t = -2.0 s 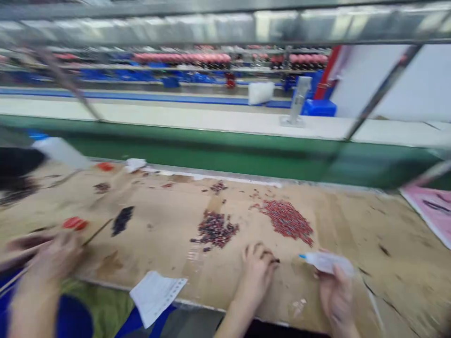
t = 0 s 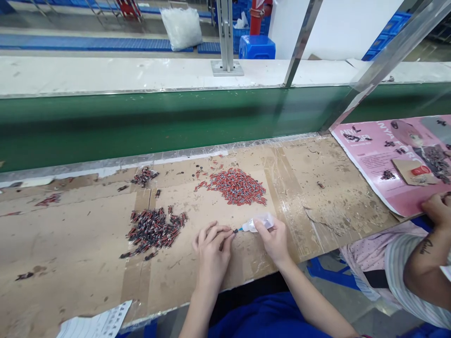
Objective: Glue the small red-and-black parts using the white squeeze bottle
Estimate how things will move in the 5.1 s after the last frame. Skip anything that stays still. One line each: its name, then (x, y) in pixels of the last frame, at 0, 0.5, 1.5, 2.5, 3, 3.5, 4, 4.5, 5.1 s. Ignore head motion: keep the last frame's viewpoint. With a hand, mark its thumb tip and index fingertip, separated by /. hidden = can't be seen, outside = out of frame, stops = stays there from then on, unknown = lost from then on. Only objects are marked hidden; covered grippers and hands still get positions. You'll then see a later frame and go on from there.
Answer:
white squeeze bottle with blue tip: (258, 223) (262, 226) (254, 234) (254, 234) (254, 234) (263, 226) (267, 228) (259, 228) (260, 228)
small red-and-black part: (235, 231) (218, 230) (224, 228) (229, 231) (212, 225) stops
small red-and-black part: hidden hidden hidden (202, 237) (208, 237) (232, 243) (233, 233) stops
left hand: (229, 231)/(233, 235) (215, 236)/(217, 233) (218, 237)/(222, 231) (232, 235)/(231, 230) (200, 235)/(210, 233) (225, 244)/(234, 243) (228, 234)/(232, 231) stops
right hand: (253, 220)/(256, 229) (256, 226)/(261, 219) (236, 223)/(231, 223) (234, 233)/(230, 235) (287, 206)/(289, 199) (257, 228)/(260, 219) (263, 225)/(261, 219) (251, 222)/(253, 230) (255, 221)/(256, 231)

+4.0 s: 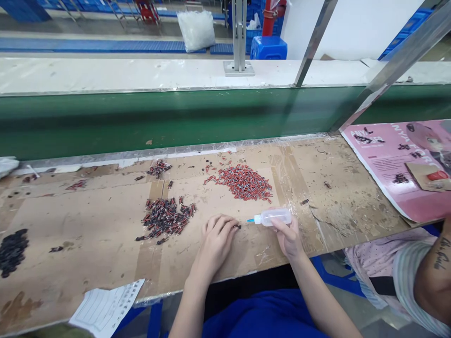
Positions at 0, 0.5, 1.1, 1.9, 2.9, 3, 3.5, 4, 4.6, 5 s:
white squeeze bottle with blue tip: (273, 218) (265, 219) (266, 219) (267, 219) (246, 217) stops
small red-and-black part: (239, 226) (239, 226) (239, 227) (236, 226) (258, 236) (258, 235) (244, 235) (239, 232) (238, 221) (239, 226)
left hand: (234, 227)/(237, 224) (235, 228)/(237, 226) (235, 228)/(237, 227) (230, 228)/(236, 223) (260, 237)/(262, 232) (260, 237)/(262, 232) (247, 235)/(254, 230) (240, 233)/(247, 228) (236, 227)/(237, 221) (238, 233)/(239, 227)
right hand: (269, 219)/(267, 215) (257, 217)/(258, 224) (261, 215)/(262, 225) (260, 218)/(261, 213) (269, 193)/(269, 194) (267, 193)/(269, 194) (269, 191)/(272, 194) (271, 189)/(271, 193) (253, 210)/(251, 209) (247, 218)/(244, 225)

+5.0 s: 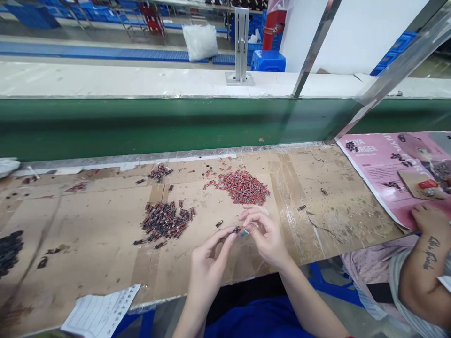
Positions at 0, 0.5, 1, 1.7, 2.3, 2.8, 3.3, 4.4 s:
white squeeze bottle with blue tip: (247, 230) (247, 230) (247, 230) (247, 230) (247, 230) (245, 216) hidden (258, 225)
small red-and-black part: (237, 230) (239, 240) (240, 240) (241, 236) hidden hidden hidden hidden
small red-and-black part: (215, 229) (215, 229) (215, 229) (215, 229) hidden hidden hidden (235, 232)
left hand: (237, 237)/(237, 231) (239, 243)/(239, 240) (242, 242)/(242, 240) (243, 238)/(245, 236) (221, 221)/(223, 220) (219, 229)/(230, 224) (239, 226)/(237, 227) (229, 234)/(231, 230)
right hand: (245, 222)/(243, 229) (245, 231)/(240, 242) (246, 242)/(240, 241) (248, 238)/(241, 231) (301, 207)/(298, 205) (250, 207)/(263, 201) unknown

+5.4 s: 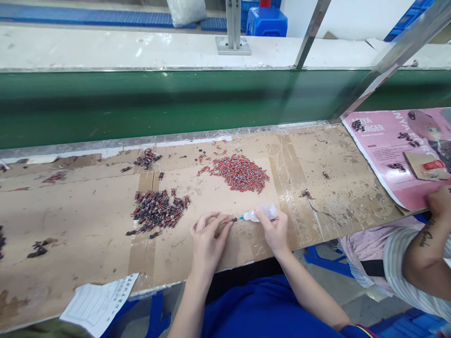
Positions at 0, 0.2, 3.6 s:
white squeeze bottle with blue tip: (261, 214) (258, 215) (269, 202)
small red-and-black part: (234, 220) (234, 220) (204, 223)
left hand: (227, 220)/(229, 219) (228, 220)/(229, 218) (205, 225)/(211, 216)
right hand: (255, 209)/(254, 215) (251, 210)/(250, 215) (210, 223)/(217, 217)

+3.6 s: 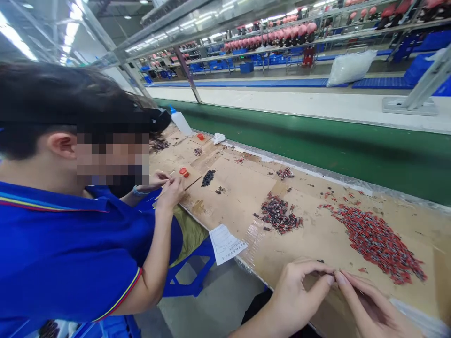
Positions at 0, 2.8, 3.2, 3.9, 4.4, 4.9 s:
white squeeze bottle with blue tip: (419, 317) (419, 317) (419, 317) outside outside outside
pile of small red parts: (377, 242) (377, 242) (377, 242) (380, 256) (373, 250) (375, 252)
left hand: (331, 276)/(337, 272) (225, 211)/(228, 220) (318, 237)/(317, 220) (355, 257)/(352, 216) (360, 254)/(365, 220) (362, 240)/(369, 215)

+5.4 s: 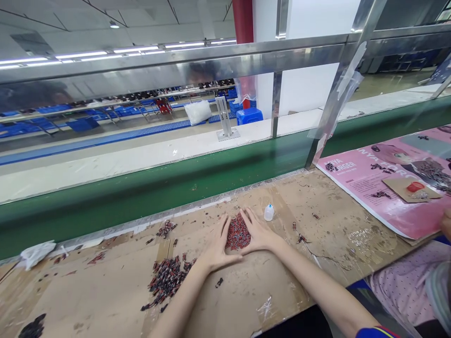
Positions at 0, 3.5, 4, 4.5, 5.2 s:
pile of small red parts: (237, 233) (75, 227) (8, 302) (23, 316) (23, 316)
right hand: (237, 259)/(239, 210) (47, 218)/(44, 219) outside outside (252, 222)/(257, 214)

